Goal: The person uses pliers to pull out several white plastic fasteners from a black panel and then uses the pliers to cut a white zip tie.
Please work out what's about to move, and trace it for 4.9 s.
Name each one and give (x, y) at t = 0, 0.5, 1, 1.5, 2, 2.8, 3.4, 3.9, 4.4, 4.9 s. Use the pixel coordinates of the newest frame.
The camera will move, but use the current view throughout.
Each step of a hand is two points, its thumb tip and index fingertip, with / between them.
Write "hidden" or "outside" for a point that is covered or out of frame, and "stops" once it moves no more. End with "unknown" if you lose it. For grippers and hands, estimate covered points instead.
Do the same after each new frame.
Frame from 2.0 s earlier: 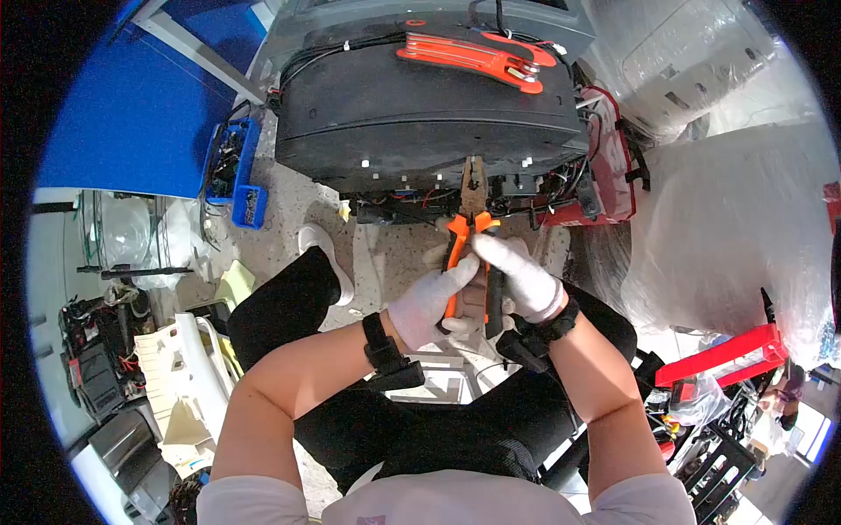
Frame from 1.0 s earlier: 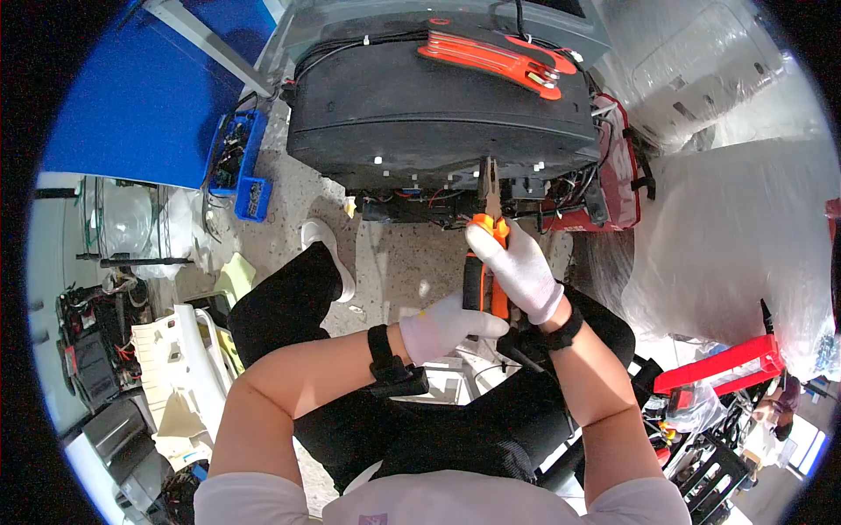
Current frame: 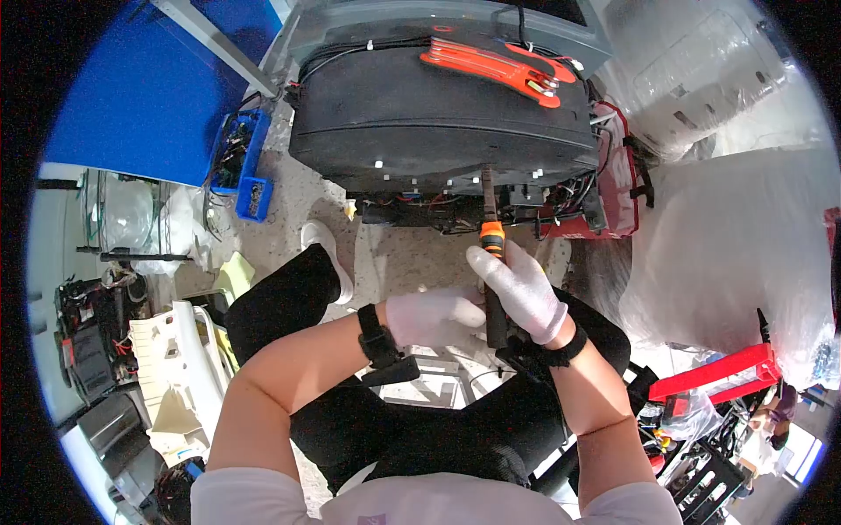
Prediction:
left hand: (479, 342)/(496, 336) (491, 305)/(521, 309) (485, 322)/(495, 279) (485, 300)/(508, 281) (487, 276)/(512, 290) (457, 245)/(512, 277) (488, 287)/(507, 287) (476, 273)/(503, 287) (497, 323)/(502, 303) (484, 311)/(503, 310)
right hand: (472, 254)/(485, 265) (502, 248)/(491, 260) (490, 255)/(467, 271) (471, 259)/(496, 253) (495, 247)/(492, 247) (464, 250)/(471, 250) (492, 241)/(483, 248) (485, 238)/(456, 257) (466, 240)/(476, 254) (489, 248)/(478, 245)

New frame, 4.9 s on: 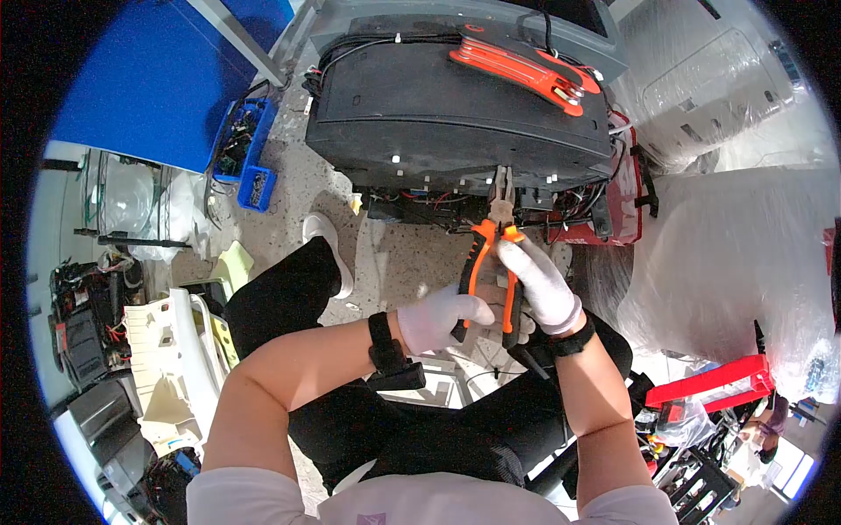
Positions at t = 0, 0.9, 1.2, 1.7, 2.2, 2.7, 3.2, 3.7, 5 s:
orange and black pliers: (498, 234) (507, 235) (508, 236) (507, 235) (497, 234) (491, 233) (496, 234) (503, 235) (539, 252)
left hand: (494, 311)/(512, 311) (476, 318)/(484, 315) (480, 249)/(497, 243) (496, 241)/(501, 233) (471, 231)/(498, 228) (466, 228)/(479, 223) (476, 232)/(484, 226) (466, 202)/(479, 196) (492, 172)/(509, 175)
right hand: (502, 249)/(489, 245) (488, 261)/(510, 262) (487, 256)/(521, 256) (479, 274)/(524, 246) (476, 279)/(519, 245) (486, 279)/(453, 277) (494, 285)/(458, 282) (475, 283)/(487, 272) (533, 325)/(514, 297)

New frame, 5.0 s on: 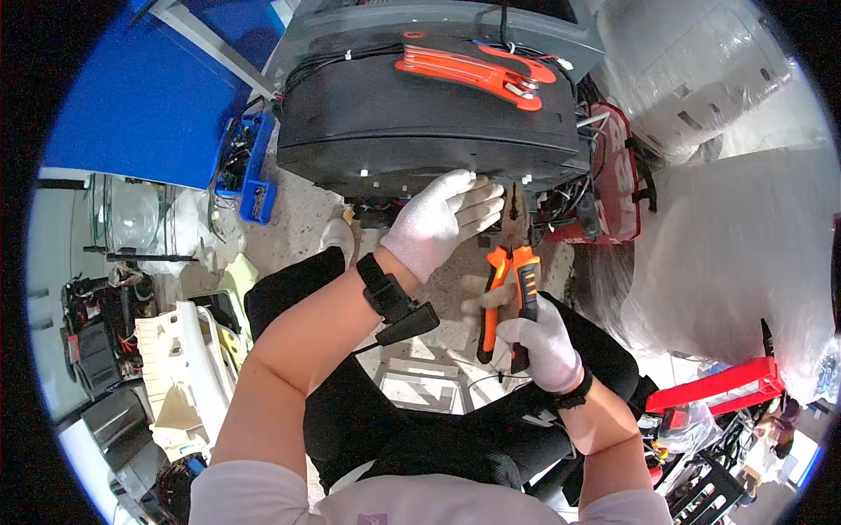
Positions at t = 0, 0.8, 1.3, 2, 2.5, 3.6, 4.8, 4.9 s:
right hand: (507, 334)/(487, 304) (520, 331)/(493, 293) (514, 333)/(500, 287) (508, 334)/(476, 302) (508, 327)/(483, 293) stops

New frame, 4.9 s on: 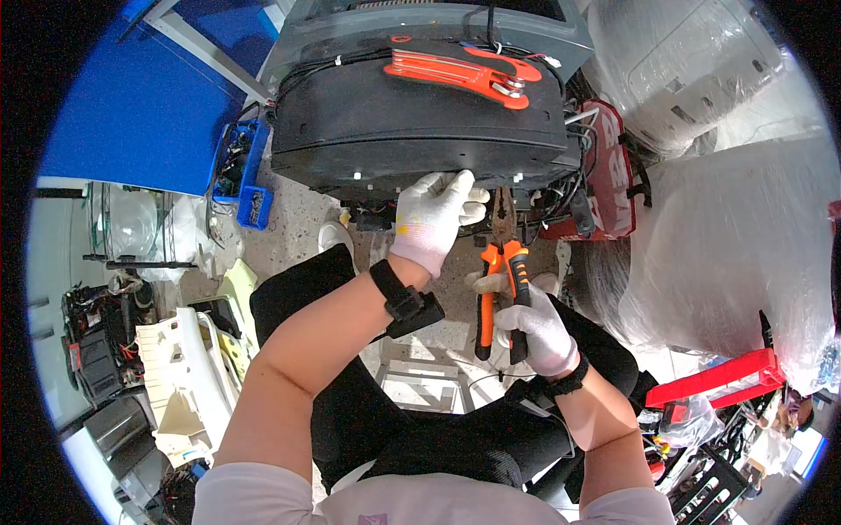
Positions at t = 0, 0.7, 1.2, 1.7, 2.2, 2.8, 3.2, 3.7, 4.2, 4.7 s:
orange and black pliers: (503, 252) (501, 251) (501, 251) (503, 252) (501, 252) (501, 252) (501, 252) (502, 252) (499, 252) (481, 256)
left hand: (467, 174)/(469, 180) (466, 175)/(468, 179) (460, 175)/(471, 180) (457, 174)/(472, 179) (461, 179)/(470, 179) (458, 177)/(470, 180) (455, 177)/(468, 180) (457, 178)/(473, 180) (424, 198)/(431, 188) (361, 175)/(369, 181)
right hand: (507, 316)/(479, 289) (504, 313)/(479, 286) (504, 312)/(479, 287) (505, 316)/(480, 289) (505, 315)/(479, 290) (506, 315)/(479, 291) (508, 319)/(480, 288) (506, 317)/(480, 288) (502, 311)/(478, 287) (488, 316)/(464, 291)

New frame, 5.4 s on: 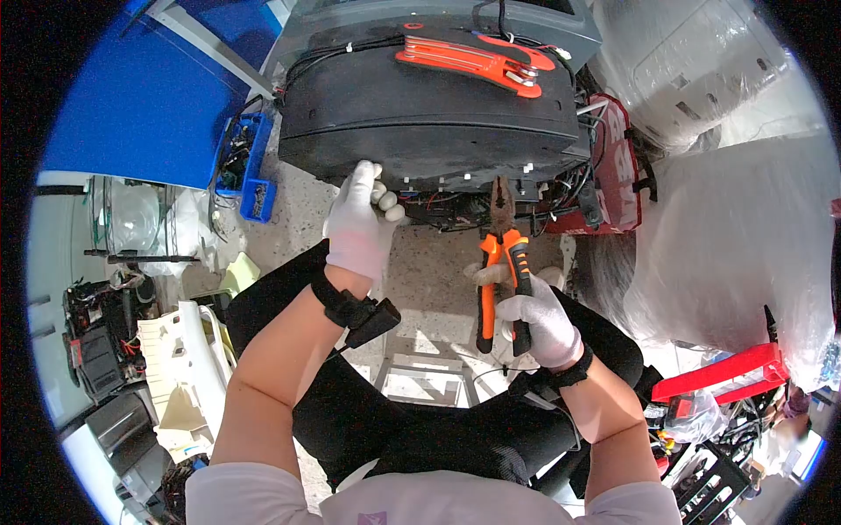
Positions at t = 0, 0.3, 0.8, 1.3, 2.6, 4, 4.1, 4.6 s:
orange and black pliers: (502, 243) (500, 244) (488, 249) stops
right hand: (507, 305)/(481, 280) (504, 307)/(478, 281) (489, 306)/(465, 282) (487, 308)/(462, 283) (486, 306)/(459, 284) (489, 307)/(463, 288) stops

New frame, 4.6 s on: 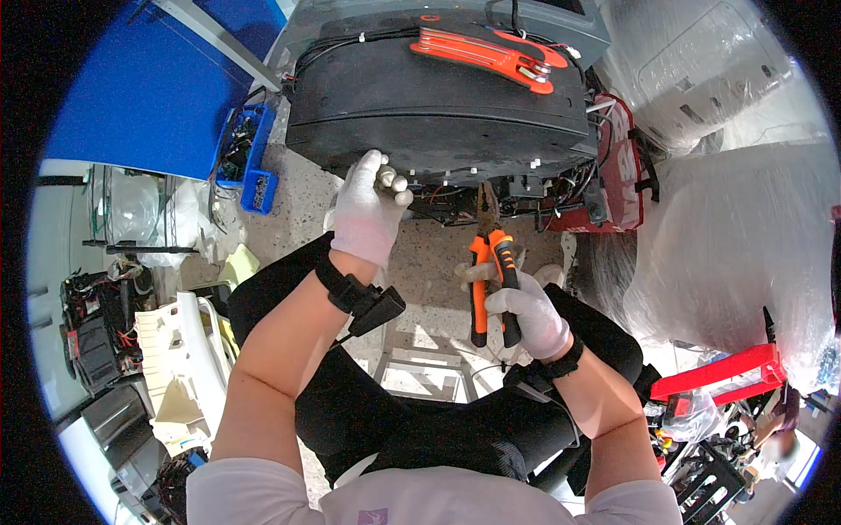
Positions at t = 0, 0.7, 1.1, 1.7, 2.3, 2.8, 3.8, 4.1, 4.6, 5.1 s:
orange and black pliers: (489, 243) (487, 243) (487, 243) (487, 243) (488, 243) (521, 232) (539, 227) stops
left hand: (371, 152)/(384, 160) (369, 151)/(383, 160) (368, 151)/(385, 160) (367, 152)/(380, 161) (375, 156)/(390, 163) (473, 206)/(471, 221) (516, 238)/(513, 237) (524, 237)/(518, 239) (526, 234)/(517, 241) (522, 240)/(517, 237)
right hand: (498, 302)/(471, 283) (495, 301)/(469, 283) (494, 300)/(467, 281) (491, 298)/(467, 276) (495, 301)/(468, 281) (508, 300)/(490, 266) (556, 298)/(521, 260) (566, 291)/(530, 250) (567, 265)/(520, 231) (564, 274)/(518, 234)

